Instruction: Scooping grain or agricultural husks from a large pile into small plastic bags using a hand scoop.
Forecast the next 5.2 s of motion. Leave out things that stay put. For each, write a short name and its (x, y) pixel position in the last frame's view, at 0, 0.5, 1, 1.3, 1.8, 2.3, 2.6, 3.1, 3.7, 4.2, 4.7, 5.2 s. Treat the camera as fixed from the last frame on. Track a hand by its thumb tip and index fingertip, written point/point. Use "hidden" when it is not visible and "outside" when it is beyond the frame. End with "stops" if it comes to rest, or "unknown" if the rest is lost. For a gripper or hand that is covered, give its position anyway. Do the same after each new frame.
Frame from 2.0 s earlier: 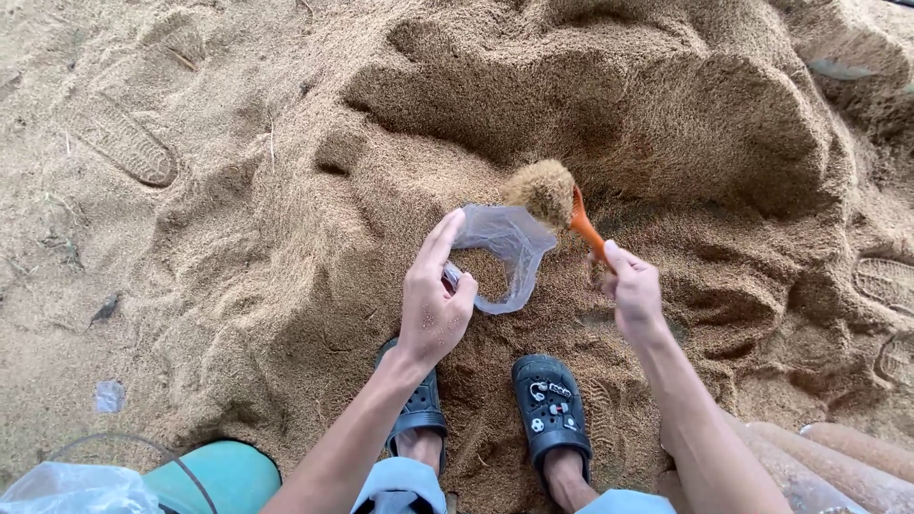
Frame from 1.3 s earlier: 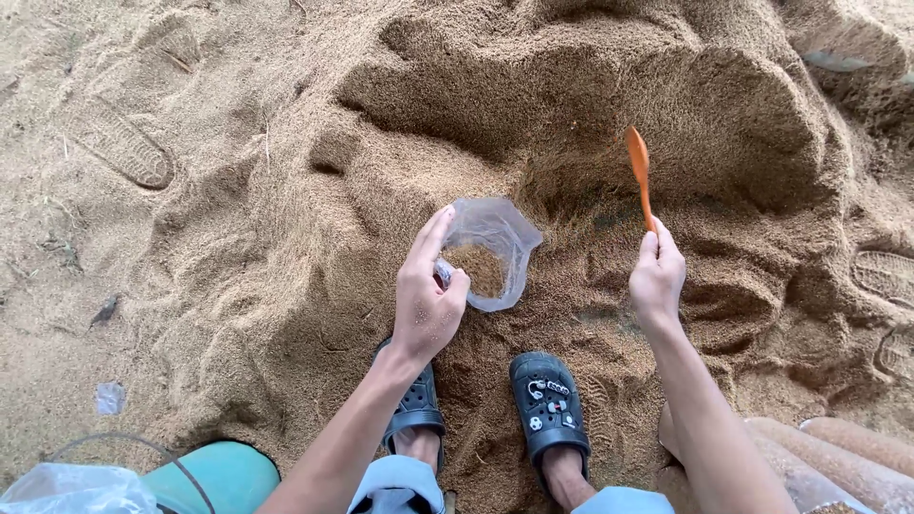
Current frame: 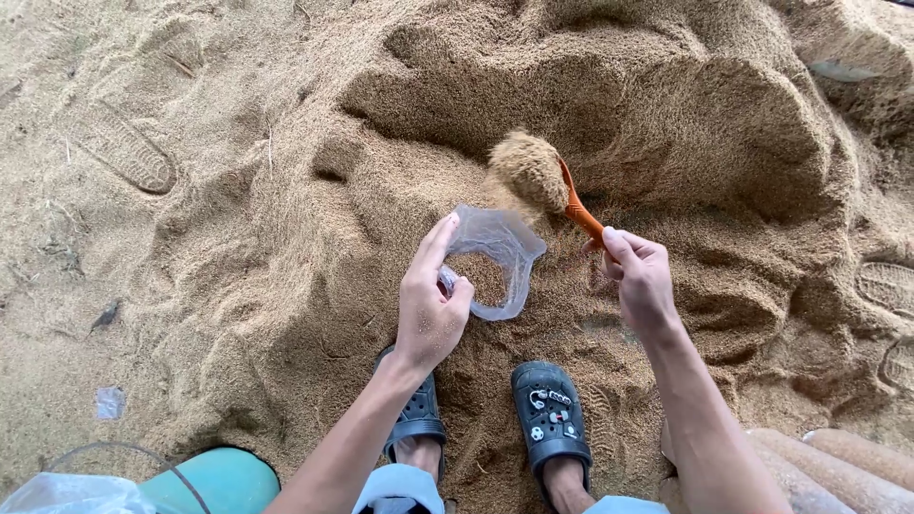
orange plastic scoop: (574, 207) (600, 165) (584, 207) (579, 208) (562, 208) (616, 160) (613, 203) (576, 228) (603, 194) (546, 276) (586, 226) (589, 172)
left hand: (458, 283)/(456, 218) (453, 281)/(460, 244) (461, 281)/(454, 233) (461, 281)/(454, 235) (459, 281)/(453, 245) (458, 279)/(453, 239) (459, 282)/(451, 245) (464, 277)/(456, 223) (462, 287)/(458, 244) (457, 279)/(448, 228) (459, 282)/(457, 228) (459, 281)/(464, 252)
right hand: (607, 229)/(587, 248) (627, 221)/(612, 205) (581, 255)/(579, 237) (608, 236)/(587, 238) (610, 232)/(594, 241) (641, 218)/(630, 201) (603, 258)/(601, 237) (600, 251)/(581, 257) (634, 238)/(620, 230) (556, 295)/(545, 294) (600, 237)/(589, 258) (628, 224)/(614, 205)

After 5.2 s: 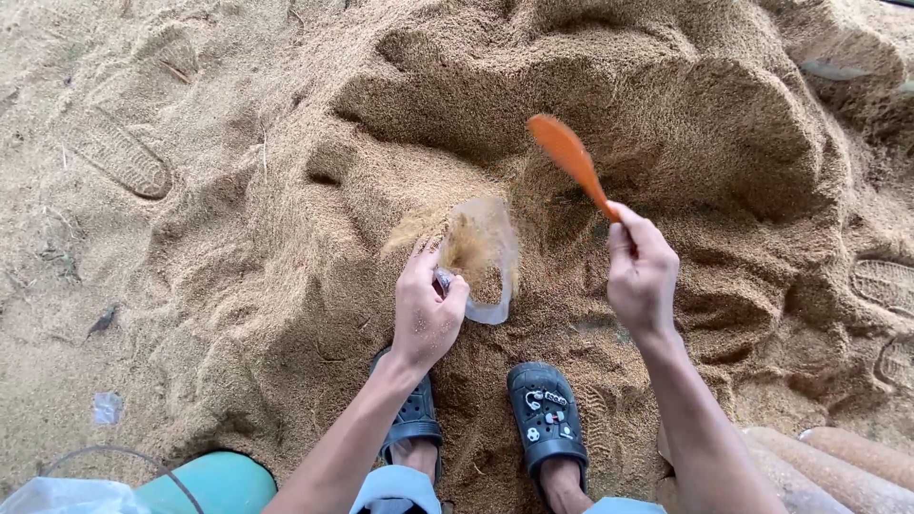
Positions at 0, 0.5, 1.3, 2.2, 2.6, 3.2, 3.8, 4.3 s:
orange plastic scoop: (583, 173) (547, 226) (568, 237) (599, 215) (547, 243) (547, 231) (542, 243) (557, 238)
left hand: (456, 282)/(461, 254) (449, 278)/(450, 248) (449, 278)/(456, 249) (450, 280)/(450, 232) (452, 274)/(452, 239) (444, 281)/(442, 243) stops
right hand: (622, 224)/(608, 206) (561, 274)/(551, 253) (591, 253)/(576, 266) (602, 266)/(603, 245) (576, 264)/(561, 264) (602, 254)/(592, 248) (557, 294)/(548, 269) (594, 259)/(578, 260)

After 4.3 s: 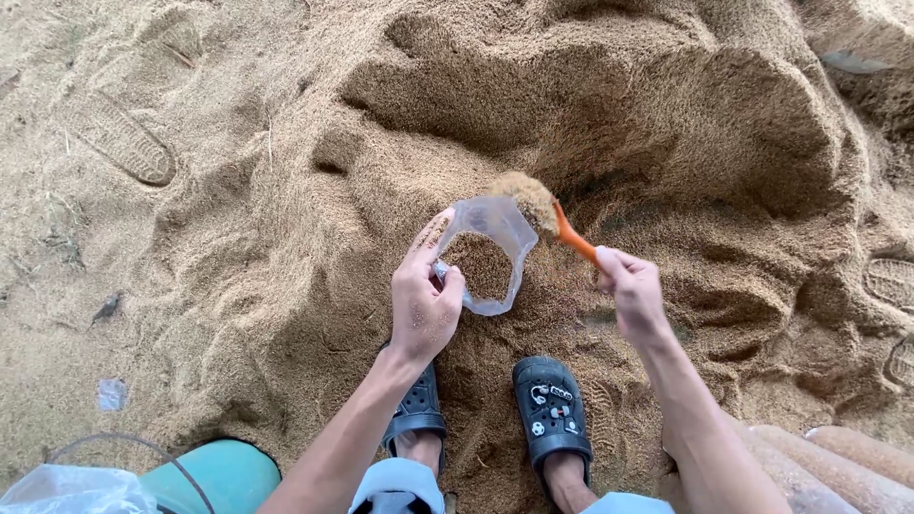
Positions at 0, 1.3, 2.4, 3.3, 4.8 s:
orange plastic scoop: (566, 231) (538, 264) (586, 204) (540, 244) (540, 254)
right hand: (603, 253)/(586, 254) (570, 281)/(554, 280) (575, 263)/(578, 238) (558, 282)/(550, 270) (556, 282)/(544, 278)

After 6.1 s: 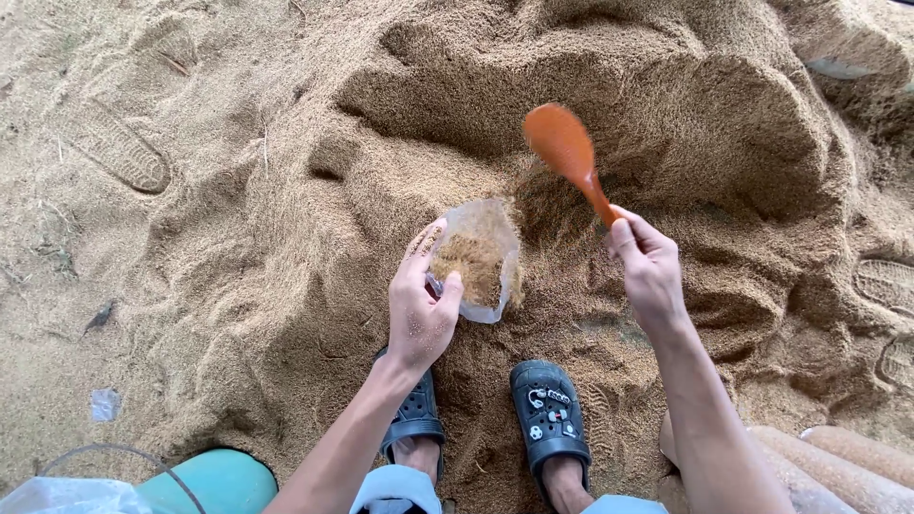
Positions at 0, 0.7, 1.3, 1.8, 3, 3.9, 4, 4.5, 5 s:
orange plastic scoop: (581, 171) (528, 259) (544, 205) (528, 266) (566, 212) (557, 220) (549, 214) (599, 190) (549, 231)
left hand: (457, 272)/(456, 257) (459, 272)/(455, 251) (467, 269)/(461, 249) (456, 267)/(449, 238) (448, 276)/(449, 274) (451, 280)/(456, 247) (453, 271)/(458, 251) (444, 273)/(451, 276) (428, 268)/(439, 269)
right hand: (623, 223)/(604, 208) (551, 282)/(538, 279) (601, 248)/(587, 232) (542, 301)/(534, 292) (573, 256)/(570, 244) (592, 248)/(577, 260) (594, 252)/(580, 244) (597, 238)/(598, 216) (572, 251)/(557, 248)

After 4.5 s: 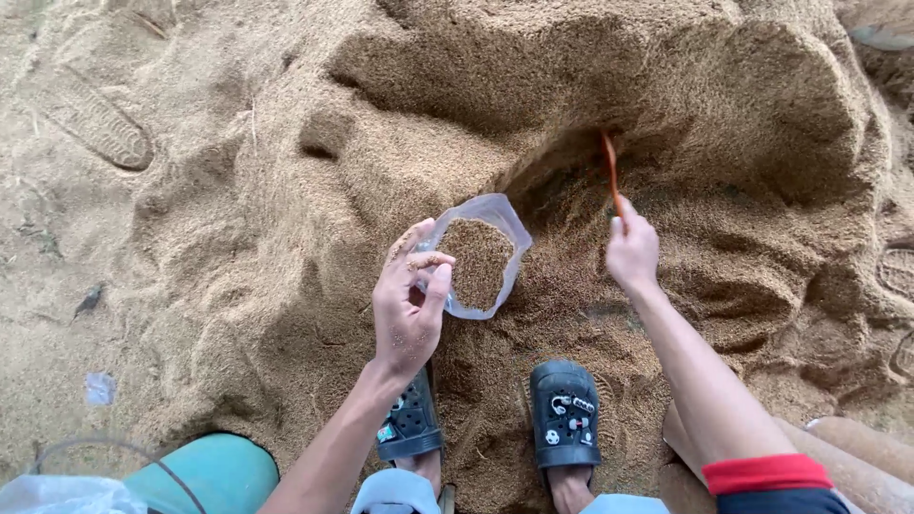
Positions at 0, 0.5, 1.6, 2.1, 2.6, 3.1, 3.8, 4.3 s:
orange plastic scoop: (613, 171) (557, 214) (589, 154) (579, 216) (574, 182) (590, 180) (574, 224) (554, 195)
small clear plastic bag: (478, 257) (478, 259) (485, 256) (483, 249) (481, 254) (487, 239) (479, 247) (479, 249)
left hand: (446, 267)/(454, 269) (429, 261)/(440, 261) (452, 245)/(459, 239) (464, 265)/(469, 257) (465, 257)/(461, 220) (466, 245)/(466, 208) (464, 282)/(463, 240) (461, 274)/(455, 223)
right hand: (608, 223)/(610, 199) (581, 236)/(565, 232) (595, 204)/(588, 187) (609, 226)/(594, 255) (621, 223)/(606, 214) (596, 224)/(587, 214) (605, 244)/(589, 255) (610, 238)/(600, 221)

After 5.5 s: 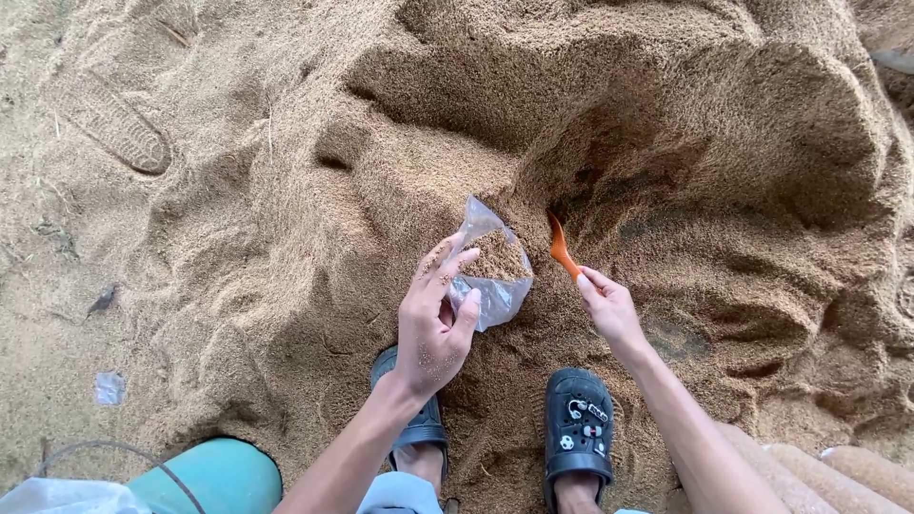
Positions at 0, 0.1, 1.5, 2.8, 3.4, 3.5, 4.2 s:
orange plastic scoop: (560, 250) (560, 249) (585, 194) (567, 245) (552, 251) (553, 251) (619, 186)
right hand: (584, 279)/(575, 270) (586, 278)/(576, 270) (633, 239)/(618, 225) (594, 261)/(576, 261) (567, 288)/(555, 278) (568, 286)/(555, 280) (646, 234)/(634, 221)

